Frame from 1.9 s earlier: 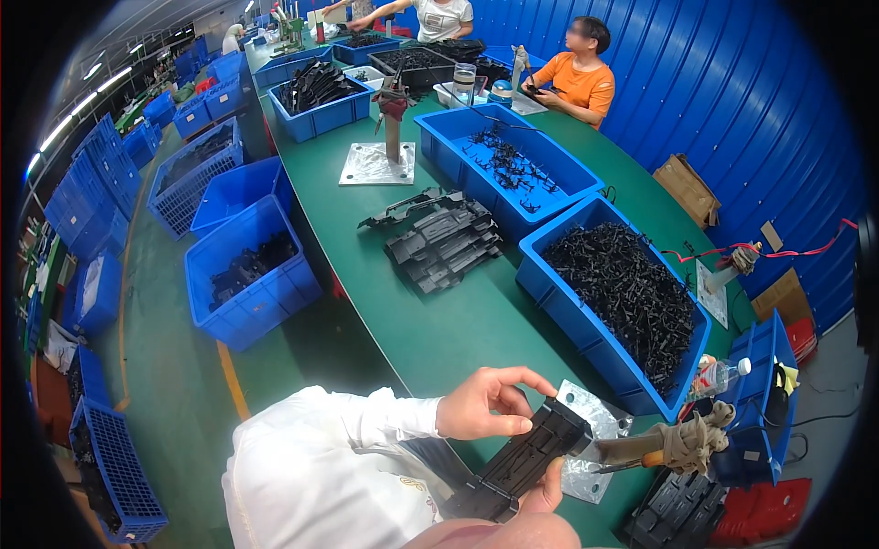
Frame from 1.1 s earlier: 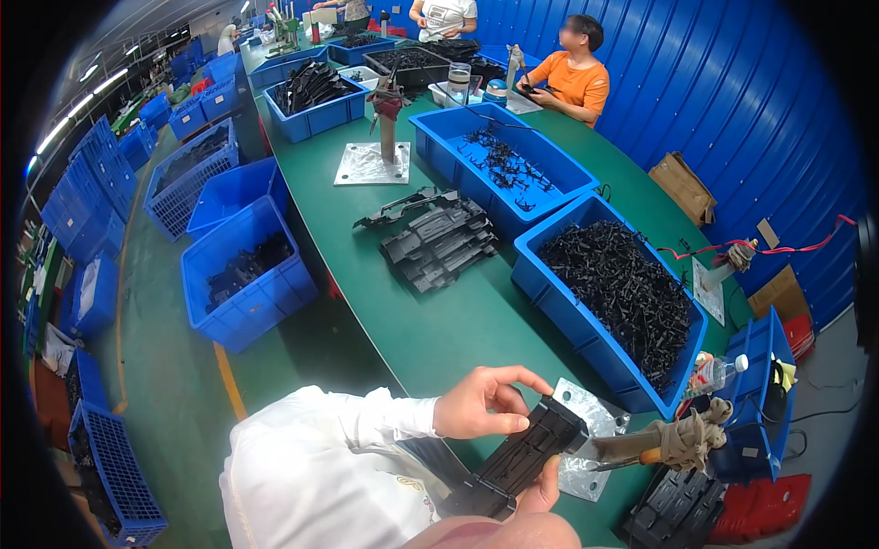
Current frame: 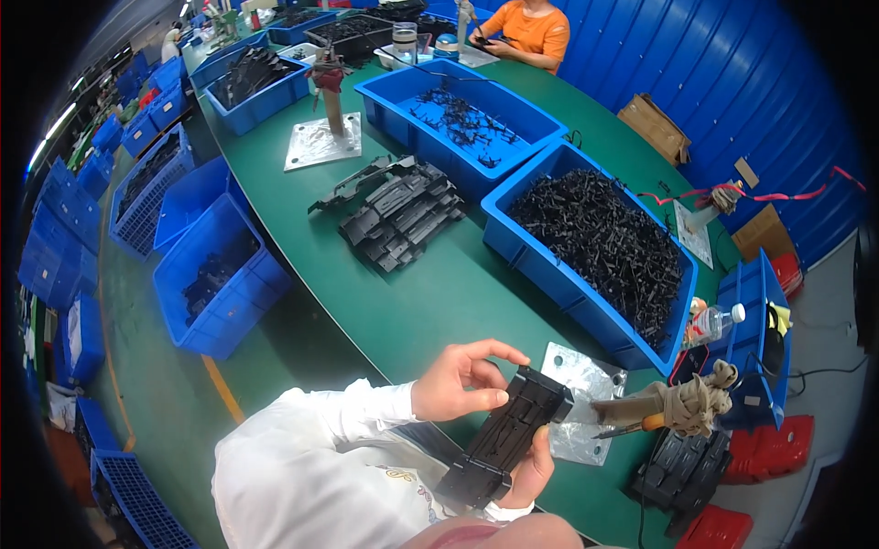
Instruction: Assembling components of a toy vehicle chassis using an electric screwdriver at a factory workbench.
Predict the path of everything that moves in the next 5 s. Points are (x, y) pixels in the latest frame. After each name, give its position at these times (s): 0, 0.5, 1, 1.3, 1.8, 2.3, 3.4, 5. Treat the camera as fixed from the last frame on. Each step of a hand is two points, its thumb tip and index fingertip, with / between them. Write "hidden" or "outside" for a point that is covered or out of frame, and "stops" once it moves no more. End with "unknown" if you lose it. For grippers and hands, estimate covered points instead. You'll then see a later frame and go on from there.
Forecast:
black plastic toy chassis: (507, 436) (504, 440) (499, 448) (497, 459) (507, 455) (501, 438) (399, 198) (371, 180)
left hand: (502, 398)/(523, 359) (500, 404)/(522, 366) (507, 417)/(527, 379) (508, 426)/(531, 387) (514, 423)/(538, 387) (509, 406)/(528, 367) (410, 197)/(391, 191) (539, 245)/(544, 224)
right hand: (545, 426)/(530, 406) (541, 432)/(530, 417) (531, 441)/(519, 431) (532, 449)/(523, 441) (545, 447)/(534, 430) (541, 432)/(529, 410) (532, 477)/(521, 455) (694, 515)/(704, 512)

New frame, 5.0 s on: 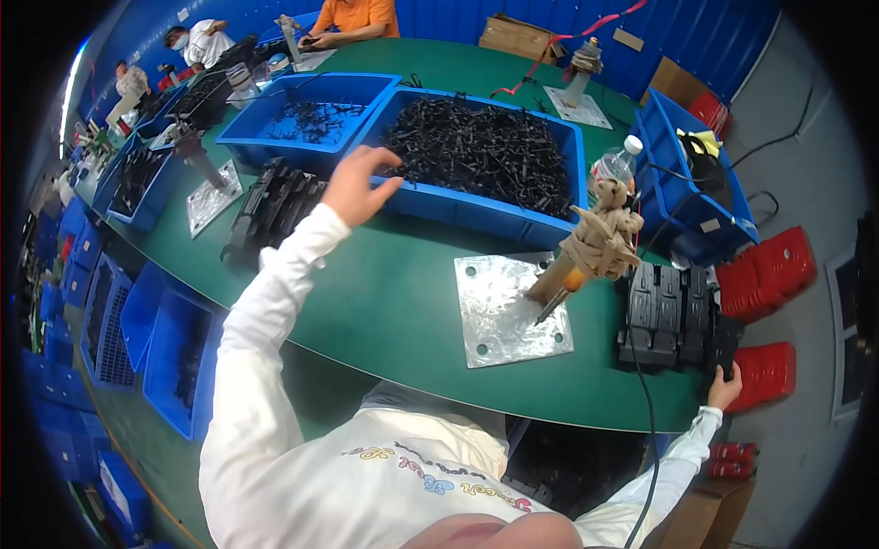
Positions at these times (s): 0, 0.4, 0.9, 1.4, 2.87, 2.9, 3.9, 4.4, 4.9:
black plastic toy chassis: (727, 346) (709, 414) (561, 467) (503, 413) (454, 372) stops
small black plastic part: hidden hidden (444, 186) (425, 301) (405, 301) (404, 302) (456, 350) (462, 355) (462, 357)
left hand: (394, 181)/(390, 163) (429, 164)/(424, 151) (435, 199)/(431, 190) (408, 307)/(415, 298) (390, 312)/(404, 307) (393, 313)/(403, 306) (435, 350)/(445, 342) (437, 357)/(450, 348) (436, 359)/(453, 348)
right hand: (721, 368)/(731, 361) (705, 425)/(715, 416) (562, 496)/(555, 468) (503, 441)/(507, 392) (460, 375)/(461, 343) (458, 375)/(460, 343) (444, 392)/(463, 341) (449, 386)/(462, 348) (458, 373)/(464, 349)

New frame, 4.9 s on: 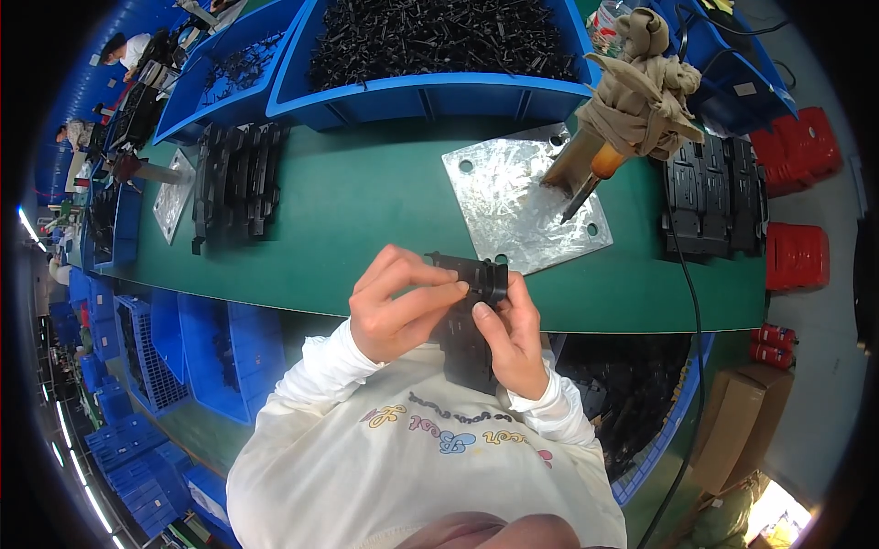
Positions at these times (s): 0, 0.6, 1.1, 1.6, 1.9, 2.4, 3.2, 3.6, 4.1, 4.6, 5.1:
black plastic toy chassis: (468, 324) (470, 326) (470, 334) (468, 344) (472, 343) (471, 348) (476, 350) (465, 356) (469, 341) stops
left hand: (443, 295)/(459, 283) (448, 300)/(463, 295) (456, 302)/(480, 281) (467, 301)/(488, 279) (475, 304)/(493, 280) (485, 301)/(502, 285) (476, 312)/(489, 300) (456, 312)/(476, 301) (452, 313)/(472, 313) (456, 313)/(476, 306) (472, 299)/(479, 290)
right hand: (475, 307)/(476, 273) (476, 310)/(481, 276) (488, 310)/(494, 272) (507, 287)/(507, 265) (514, 281)/(505, 278) (524, 281)/(521, 254) (525, 286)/(510, 257) (502, 297)/(482, 269) (473, 325)/(471, 287) (481, 316)/(478, 279) (493, 292)/(489, 270)

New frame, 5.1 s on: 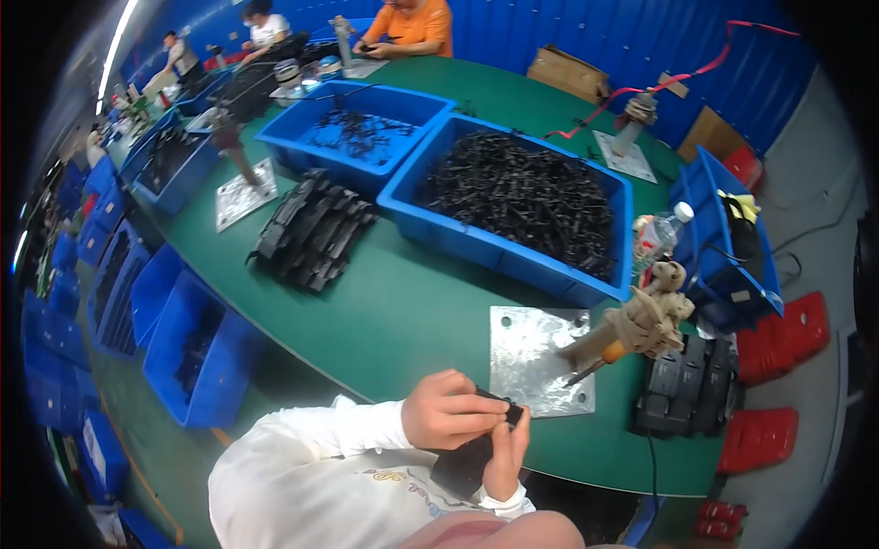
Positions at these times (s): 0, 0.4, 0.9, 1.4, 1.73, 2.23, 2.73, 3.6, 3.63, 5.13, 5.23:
black plastic toy chassis: (470, 449) (470, 449) (468, 452) (465, 454) (468, 451) (480, 442) (485, 440) (487, 441) (487, 442) (491, 445) (493, 449)
right hand: (500, 421)/(500, 405) (503, 418)/(503, 402) (497, 420)/(499, 402) (500, 421)/(496, 403) (504, 416)/(500, 399) (489, 427)/(507, 390) (487, 443)/(509, 394) (486, 448)/(508, 394) (486, 448)/(509, 394) (527, 426)/(529, 410) (534, 424)/(534, 409)

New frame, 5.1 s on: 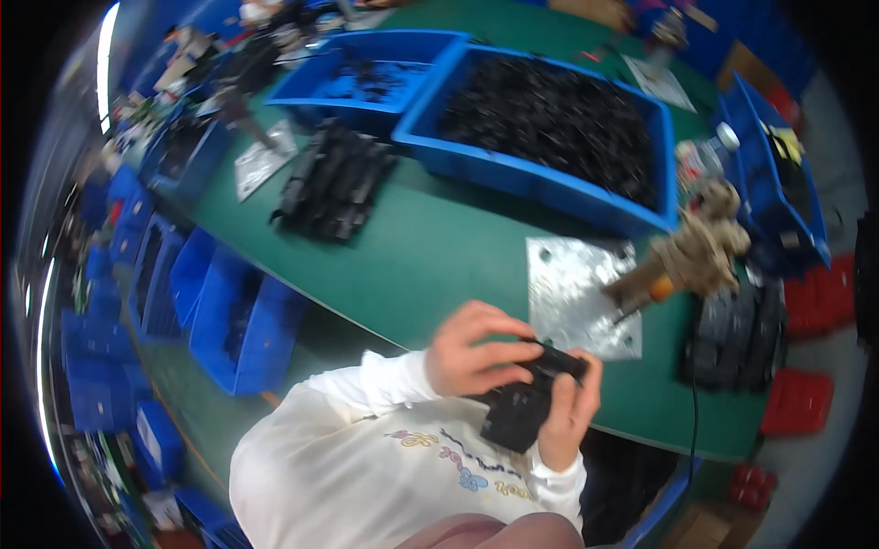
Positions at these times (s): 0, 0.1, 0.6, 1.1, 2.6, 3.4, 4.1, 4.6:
black plastic toy chassis: (525, 395) (528, 400) (511, 389) (529, 392) (543, 383) (537, 394) (537, 368) (534, 366)
left hand: (522, 373)/(534, 347) (529, 370)/(539, 346) (507, 363)/(513, 336) (504, 361)/(512, 337) (507, 370)/(529, 340) (523, 374)/(529, 349) (523, 359)/(526, 329) (523, 358)/(527, 330)
right hand: (563, 374)/(566, 356) (572, 371)/(572, 354) (546, 360)/(547, 345) (538, 358)/(545, 342) (531, 385)/(558, 360) (556, 369)/(560, 350) (509, 379)/(536, 351) (513, 379)/(537, 346)

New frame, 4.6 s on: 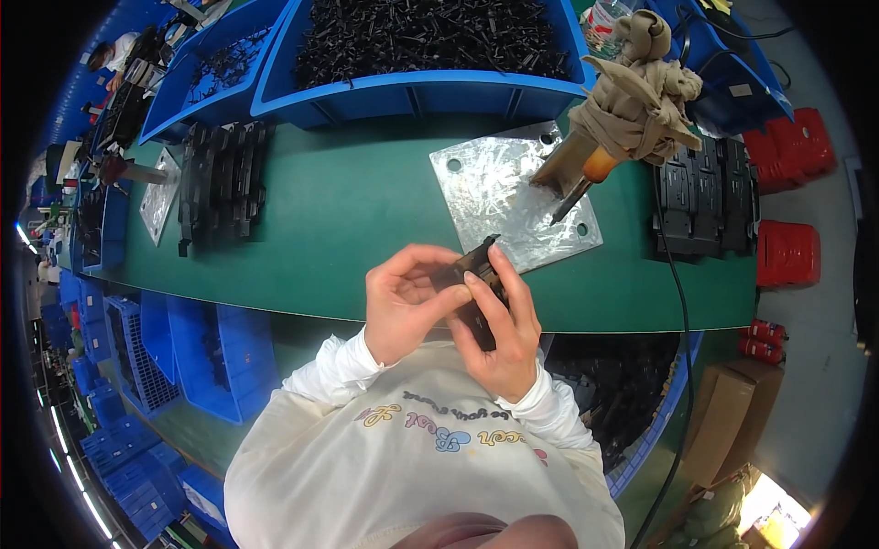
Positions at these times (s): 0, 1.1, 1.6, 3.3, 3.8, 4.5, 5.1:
black plastic toy chassis: (478, 295) (552, 315) stops
left hand: (462, 290)/(456, 257) (511, 269)/(512, 228) (502, 256)/(505, 223) (502, 253)/(504, 220) (500, 252)/(504, 219) stops
right hand: (462, 315)/(470, 274) (571, 265)/(531, 250) (571, 258)/(528, 239) stops

